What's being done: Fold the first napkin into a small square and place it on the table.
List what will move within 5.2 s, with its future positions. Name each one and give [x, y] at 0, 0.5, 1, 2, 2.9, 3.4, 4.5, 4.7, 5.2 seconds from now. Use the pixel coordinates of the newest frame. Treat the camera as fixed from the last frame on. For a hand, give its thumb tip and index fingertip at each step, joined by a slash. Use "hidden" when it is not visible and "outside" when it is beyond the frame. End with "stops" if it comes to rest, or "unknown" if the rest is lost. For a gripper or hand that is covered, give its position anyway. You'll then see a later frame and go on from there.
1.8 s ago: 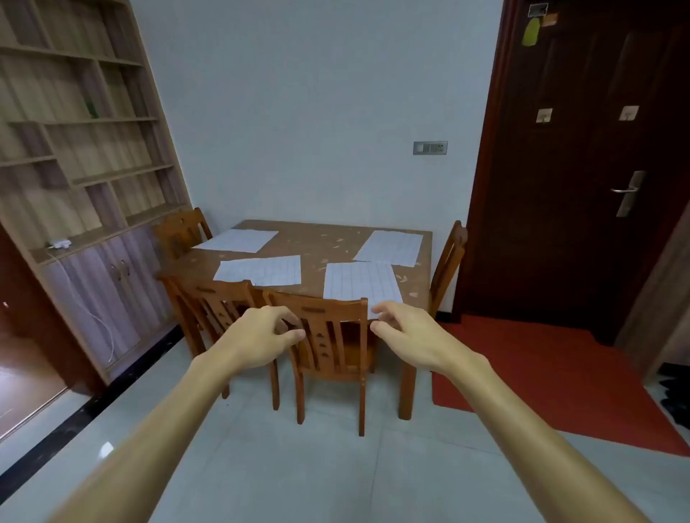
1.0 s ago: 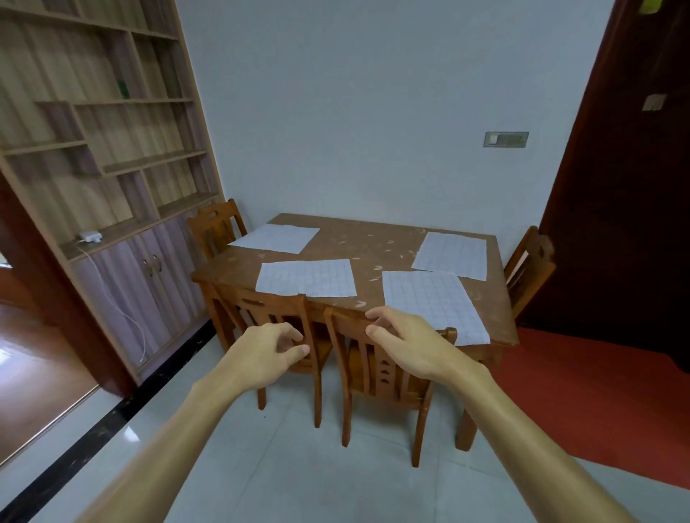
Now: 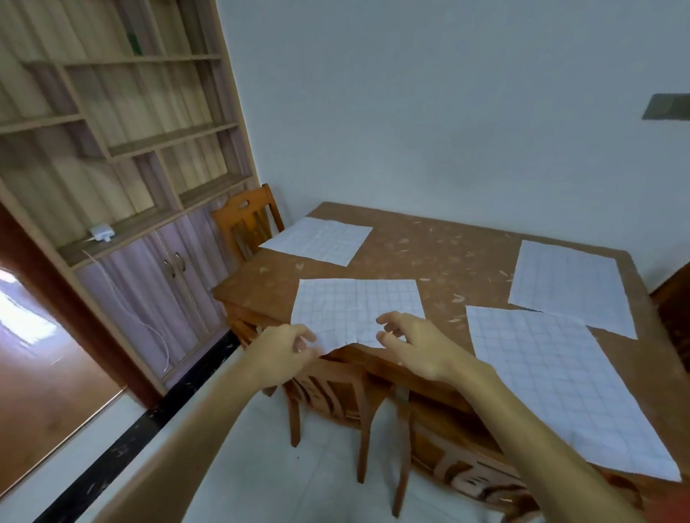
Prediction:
white grid-patterned napkin: [358, 310] [358, 310] [358, 310] [357, 302] [375, 293] [366, 265] [348, 235] [353, 233] [356, 239]
left hand: [321, 347]/[314, 340] [284, 303]/[285, 301] [294, 312]/[294, 313] [298, 304]/[304, 304] [337, 269]/[335, 269] [331, 229]/[334, 229] [318, 160]/[324, 169] [317, 172]/[322, 178] [315, 200]/[319, 180]
right hand: [380, 329]/[378, 318] [324, 296]/[328, 292] [319, 317]/[315, 312] [301, 319]/[311, 302] [368, 293]/[363, 283] [384, 247]/[385, 240] [388, 211]/[398, 197] [396, 196]/[398, 190] [387, 214]/[392, 203]

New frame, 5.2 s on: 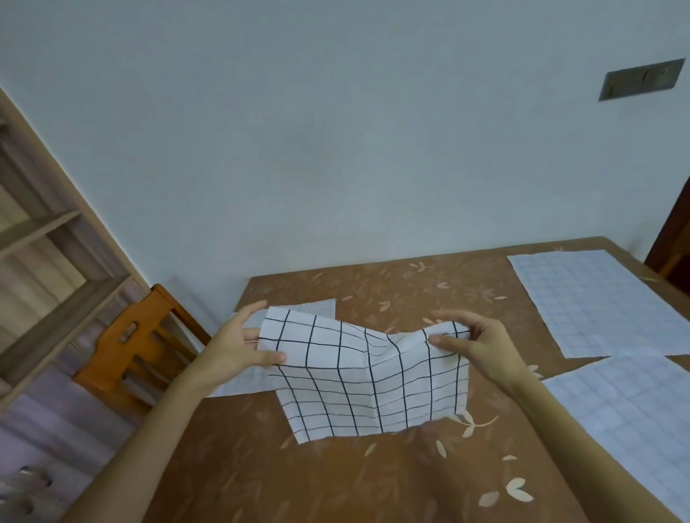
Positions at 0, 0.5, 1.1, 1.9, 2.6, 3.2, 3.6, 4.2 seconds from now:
white grid-patterned napkin: [369, 377] [364, 368] [367, 368] [350, 393] [354, 351] [360, 348] [355, 332] [345, 352]
left hand: [287, 359]/[272, 305] [288, 357]/[273, 328] [342, 328]/[342, 317] [296, 327]/[320, 315] [279, 309]/[289, 305] [286, 305]/[297, 304] [303, 340]/[300, 323] [296, 350]/[297, 328]
right hand: [432, 341]/[431, 317] [420, 322]/[440, 329] [390, 311]/[420, 246] [385, 337]/[370, 333] [403, 288]/[390, 306] [413, 267]/[404, 297] [400, 339]/[397, 313] [400, 324]/[392, 329]

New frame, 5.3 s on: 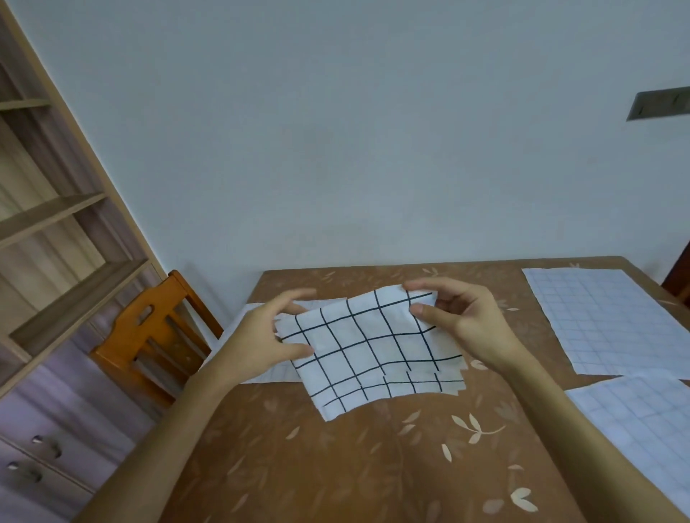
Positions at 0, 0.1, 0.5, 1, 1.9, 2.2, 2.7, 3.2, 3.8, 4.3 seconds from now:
white grid-patterned napkin: [372, 350] [375, 347] [383, 352] [370, 323] [372, 337] [371, 330] [365, 351] [358, 360] [361, 364] [378, 367]
left hand: [312, 345]/[316, 292] [322, 349]/[328, 323] [349, 326]/[355, 311] [331, 311]/[331, 292] [356, 329]/[352, 308] [337, 295]/[346, 290] [366, 322]/[374, 316] [367, 329]/[357, 325] [351, 335]/[348, 322] [317, 349]/[313, 338]
right hand: [414, 307]/[407, 288] [406, 305]/[396, 271] [391, 299]/[391, 251] [420, 323]/[406, 324] [397, 314]/[392, 313] [398, 326]/[391, 319] [375, 317]/[375, 258] [389, 311]/[393, 306] [379, 339]/[385, 326] [391, 321]/[403, 320]

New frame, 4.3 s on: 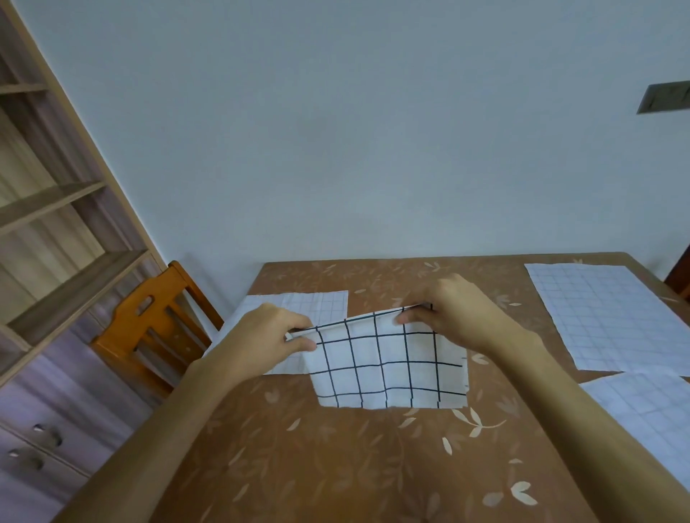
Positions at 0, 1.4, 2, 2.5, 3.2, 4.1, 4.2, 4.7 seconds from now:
white grid-patterned napkin: [383, 361] [375, 337] [381, 353] [373, 321] [386, 322] [378, 342] [374, 342] [376, 349]
left hand: [321, 343]/[317, 331] [328, 320]/[326, 299] [363, 354]/[358, 327] [369, 316]/[365, 303] [358, 318]/[366, 307] [350, 343]/[353, 304] [345, 342]/[350, 305] [342, 335]/[364, 316]
right hand: [397, 315]/[409, 314] [413, 336]/[412, 311] [395, 330]/[400, 323] [403, 316]/[400, 291] [408, 321]/[394, 310] [406, 316]/[397, 304] [402, 322]/[395, 303] [405, 323]/[396, 306]

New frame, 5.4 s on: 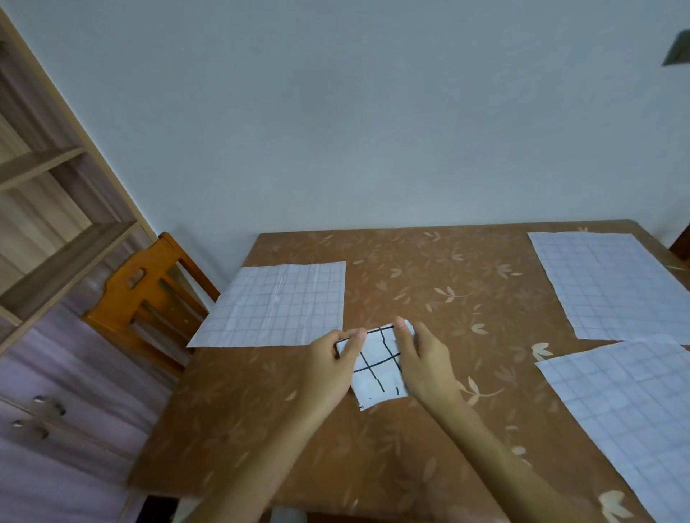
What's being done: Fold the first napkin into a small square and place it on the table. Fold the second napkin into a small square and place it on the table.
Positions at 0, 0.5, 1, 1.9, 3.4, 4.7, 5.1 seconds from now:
white grid-patterned napkin: [377, 364] [382, 433] [362, 456] [358, 450] stops
left hand: [362, 330]/[359, 348] [378, 398]/[369, 408] [355, 429]/[346, 431] [329, 460]/[326, 449] [189, 359]/[196, 353] [192, 333]/[186, 338] [200, 302]/[218, 280]
right hand: [399, 319]/[408, 349] [391, 383]/[401, 419] [375, 456]/[371, 429] [361, 462]/[367, 436] [227, 357]/[234, 359] [188, 339]/[207, 328] [208, 314]/[204, 326]

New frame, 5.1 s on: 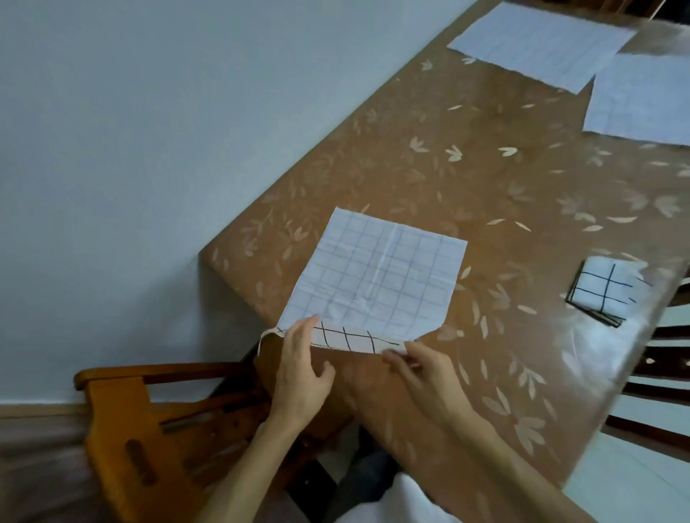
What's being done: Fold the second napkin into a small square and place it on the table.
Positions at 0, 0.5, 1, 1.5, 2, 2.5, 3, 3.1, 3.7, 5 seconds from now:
white grid-patterned napkin: [372, 283] [358, 263] [417, 196] [369, 179] [245, 249] [231, 253] [247, 229] [248, 232] [232, 265] [228, 215]
left hand: [327, 362]/[320, 315] [330, 268]/[292, 218] [328, 253]/[303, 219] [209, 156]/[204, 124] [107, 229]/[86, 218] [50, 261]/[30, 240] [21, 264]/[16, 249] [74, 272]/[37, 217] [94, 238]/[82, 202] outside/[23, 173]
right hand: [387, 352]/[396, 368] [402, 272]/[404, 281] [383, 64]/[365, 51] [399, 100]/[426, 93] [270, 271]/[266, 231] [260, 193]/[251, 166] [176, 153]/[202, 155] [116, 188]/[150, 185] [240, 206]/[233, 180] [212, 231]/[203, 213]

